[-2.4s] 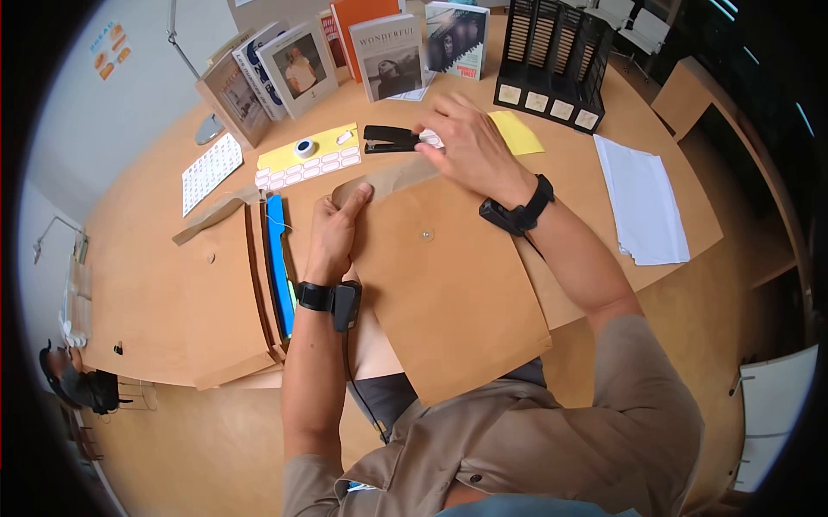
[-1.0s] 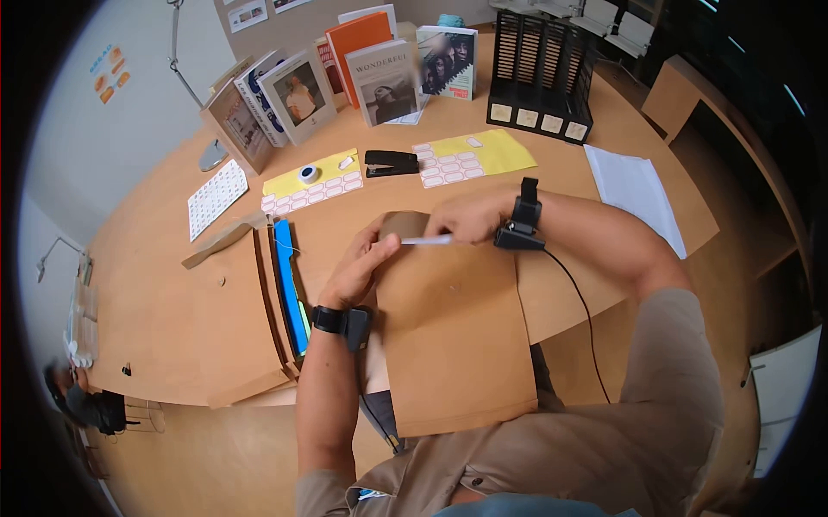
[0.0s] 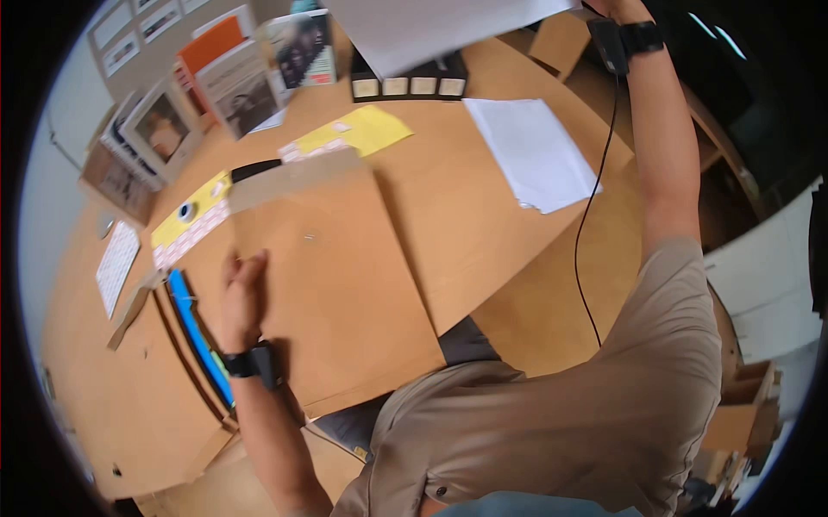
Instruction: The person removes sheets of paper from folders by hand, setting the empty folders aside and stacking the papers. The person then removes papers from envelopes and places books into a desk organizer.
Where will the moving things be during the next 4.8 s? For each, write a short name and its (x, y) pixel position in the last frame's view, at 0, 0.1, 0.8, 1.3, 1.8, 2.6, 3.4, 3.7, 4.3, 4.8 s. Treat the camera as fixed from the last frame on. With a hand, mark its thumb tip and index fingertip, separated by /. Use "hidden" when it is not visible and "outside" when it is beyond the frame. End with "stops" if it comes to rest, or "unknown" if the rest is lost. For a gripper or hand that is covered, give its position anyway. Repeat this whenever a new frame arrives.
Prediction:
brown paper envelope: (330, 287) (325, 277) (342, 289) (314, 285) (163, 383) (154, 363) stops
white paper sheets: (446, 23) (514, 62) (523, 152) (529, 149) (526, 152) (523, 155) (524, 151) (495, 140) stops
left hand: (265, 256)/(262, 237) (255, 250)/(254, 231) (270, 255)/(272, 234) (231, 267)/(226, 237) (118, 379)/(116, 367) (202, 287)/(177, 251) (528, 225)/(498, 172) (280, 139)/(273, 120) (216, 179)/(214, 182) (226, 182)/(228, 186)
right hand: outside outside (522, 103)/(517, 97) (476, 139)/(486, 106) (533, 130)/(549, 107) (526, 148)/(544, 127) (531, 147)/(558, 121) (505, 71)/(511, 46) (264, 24)/(267, 12) (312, 39)/(317, 12)

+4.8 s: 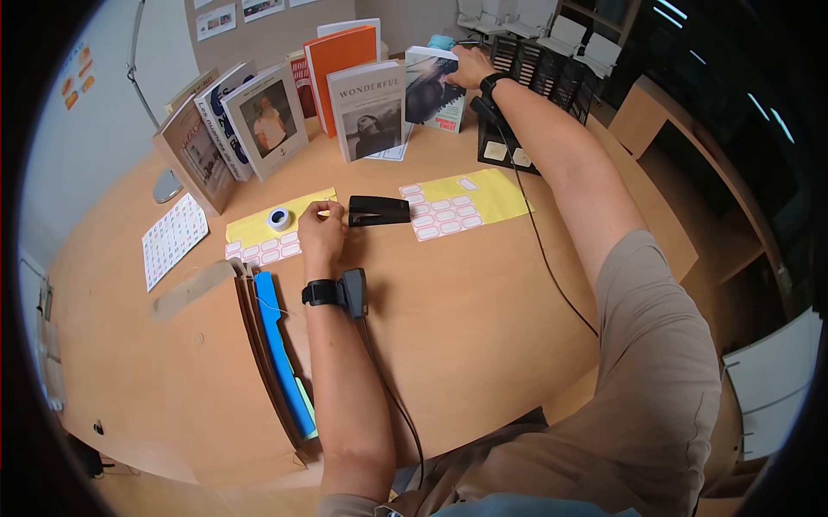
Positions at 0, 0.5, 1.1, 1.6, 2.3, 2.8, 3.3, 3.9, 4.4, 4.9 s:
book with dark group photo cover: (435, 89) (442, 92) (516, 44) (601, 107) (562, 107) stops
white 'Wonderful' book: (367, 110) (367, 110) (367, 110) (367, 110) (367, 110) (367, 110) (387, 95) (561, 98) (537, 114) (530, 99)
left hand: (338, 204)/(335, 208) (340, 208)/(337, 210) (326, 186)/(328, 186) (353, 193)/(337, 183) (363, 203)/(349, 193) (369, 205)/(354, 194) stops
right hand: (446, 81)/(453, 55) (452, 77)/(454, 57) (525, 22)/(538, 11) (609, 71)/(628, 74) (557, 75)/(576, 70) (475, 58)/(489, 32) (396, 78)/(400, 57) (553, 50)/(566, 46) (528, 74)/(544, 68) (417, 52)/(429, 34)

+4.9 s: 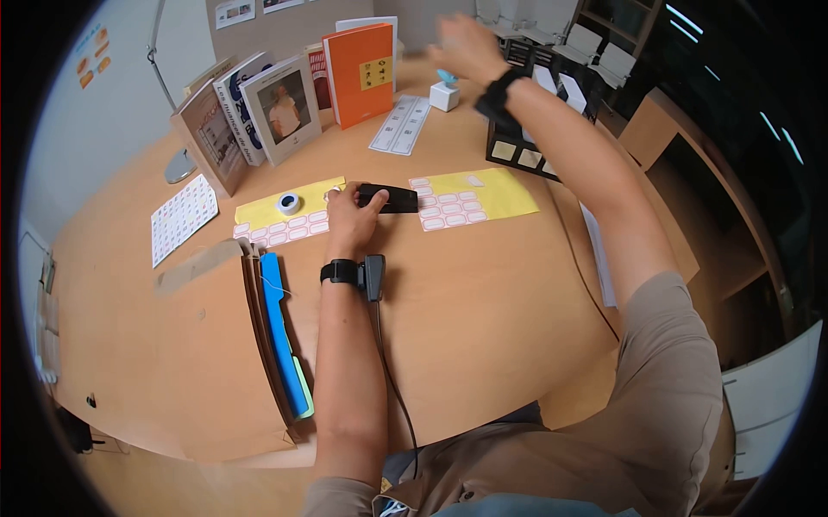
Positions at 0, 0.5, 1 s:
white-bordered book with portrait cover: (283, 109) (282, 114) (483, 41)
right hand: (432, 50)/(444, 33) (283, 98)/(270, 66) (473, 0)/outside

